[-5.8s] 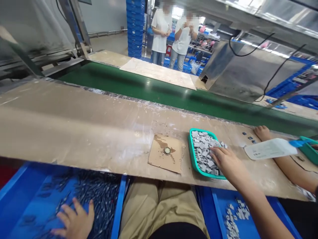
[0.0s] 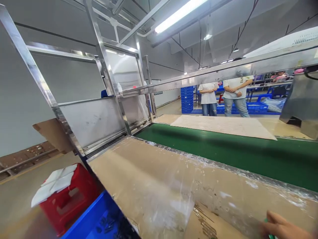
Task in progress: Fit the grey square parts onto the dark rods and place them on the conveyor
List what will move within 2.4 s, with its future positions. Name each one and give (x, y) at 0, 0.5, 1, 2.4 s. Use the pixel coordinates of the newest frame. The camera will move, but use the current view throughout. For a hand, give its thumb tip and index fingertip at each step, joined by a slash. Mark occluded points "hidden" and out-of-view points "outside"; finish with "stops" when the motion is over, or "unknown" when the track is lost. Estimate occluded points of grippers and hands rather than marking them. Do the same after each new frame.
grey square part: hidden hidden (243, 209) outside

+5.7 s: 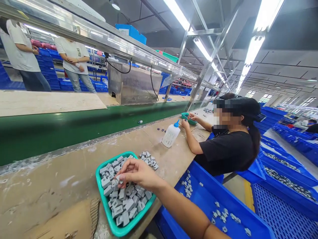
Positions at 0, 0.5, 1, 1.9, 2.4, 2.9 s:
grey square part: (117, 179) (120, 173) outside outside outside outside
right hand: (120, 182)/(120, 175) (119, 176)/(116, 172) outside outside outside outside

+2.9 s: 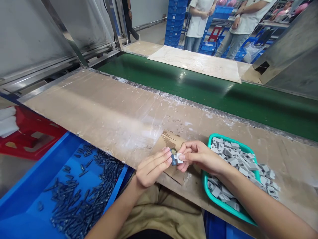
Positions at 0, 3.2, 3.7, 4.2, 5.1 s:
grey square part: (179, 158) (257, 115) stops
dark blue rod: (174, 157) (253, 116) stops
grey square part: hidden hidden hidden (227, 146) (172, 152)
dark blue rod: hidden hidden (99, 184) (97, 181) (138, 172)
right hand: (179, 158)/(178, 157) (220, 150)/(217, 151) (214, 152)/(213, 152) (226, 146)/(229, 145) (173, 153)/(171, 150)

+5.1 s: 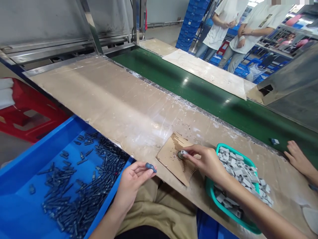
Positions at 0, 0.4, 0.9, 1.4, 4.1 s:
grey square part: (183, 153) (192, 168) (192, 174) (188, 170) (251, 124)
dark blue rod: (151, 167) (177, 170) (185, 174) (181, 169) (252, 126)
left hand: (152, 171)/(151, 168) (170, 174)/(178, 171) (180, 178)/(188, 172) (183, 179)/(191, 174) unknown
right hand: (185, 155)/(182, 151) (195, 168)/(191, 166) (196, 174)/(192, 173) (198, 171)/(194, 170) unknown

